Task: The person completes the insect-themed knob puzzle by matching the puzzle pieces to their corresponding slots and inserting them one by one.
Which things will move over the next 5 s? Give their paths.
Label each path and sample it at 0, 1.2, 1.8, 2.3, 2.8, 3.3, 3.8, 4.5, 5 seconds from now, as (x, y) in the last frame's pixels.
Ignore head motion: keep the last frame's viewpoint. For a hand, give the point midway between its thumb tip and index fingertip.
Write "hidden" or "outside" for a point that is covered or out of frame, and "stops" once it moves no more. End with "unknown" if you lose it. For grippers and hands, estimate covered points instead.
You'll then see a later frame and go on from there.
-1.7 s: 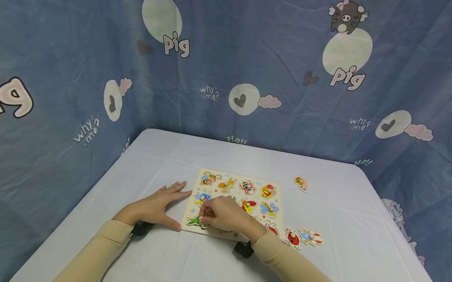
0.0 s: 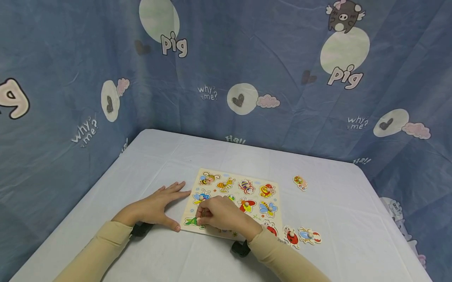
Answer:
blue stag beetle puzzle piece: (309, 236) (309, 236) (309, 236) (309, 236) (308, 236) (309, 235) (313, 231) (314, 231) (310, 224)
right hand: (192, 220) (238, 212) (279, 218) (296, 228) (300, 234) (304, 235) (307, 232) (308, 230) (305, 225)

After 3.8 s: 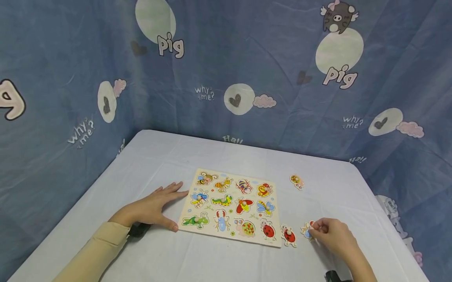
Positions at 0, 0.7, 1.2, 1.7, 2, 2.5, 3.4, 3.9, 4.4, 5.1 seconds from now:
blue stag beetle puzzle piece: (309, 230) (310, 229) (306, 223) (284, 213) (269, 213) (243, 216) (222, 221) stops
right hand: (304, 230) (304, 229) (302, 223) (279, 214) (265, 213) (240, 216) (218, 222) stops

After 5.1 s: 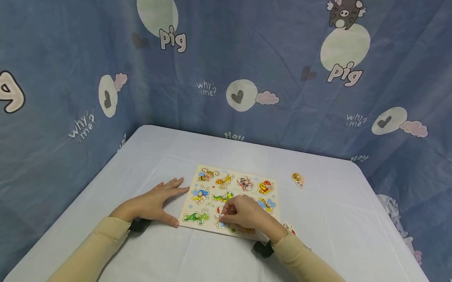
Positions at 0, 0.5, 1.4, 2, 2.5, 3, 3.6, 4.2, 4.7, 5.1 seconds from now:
yellow and pink snail puzzle piece: (298, 179) (298, 179) (299, 179) (298, 178) (299, 180) (301, 183) (304, 188) (303, 192) stops
right hand: (216, 218) (231, 210) (286, 180) (289, 177) (291, 178) (294, 181) (297, 185) (298, 192) stops

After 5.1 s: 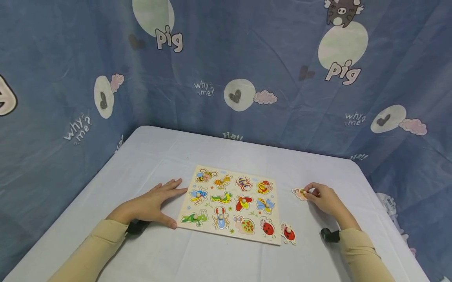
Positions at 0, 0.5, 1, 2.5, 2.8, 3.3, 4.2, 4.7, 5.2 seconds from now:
yellow and pink snail puzzle piece: (302, 194) (301, 196) (294, 200) (276, 212) (271, 215) (265, 218) (254, 224) (249, 226) (243, 226)
right hand: (297, 193) (297, 196) (290, 200) (272, 211) (268, 214) (262, 218) (252, 221) (247, 224) (240, 225)

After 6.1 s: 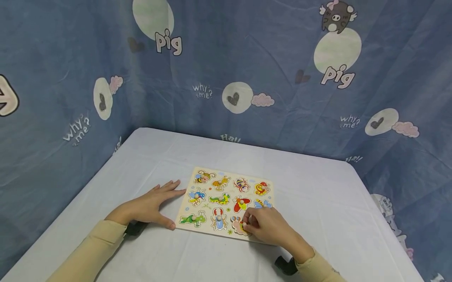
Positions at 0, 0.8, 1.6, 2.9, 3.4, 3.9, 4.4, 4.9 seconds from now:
red ladybug puzzle piece: hidden hidden (288, 233) (288, 233) (281, 233) (274, 231) (268, 229) hidden
right hand: (238, 224) (249, 228) (274, 229) (279, 231) (272, 230) (264, 229) (260, 227) unknown

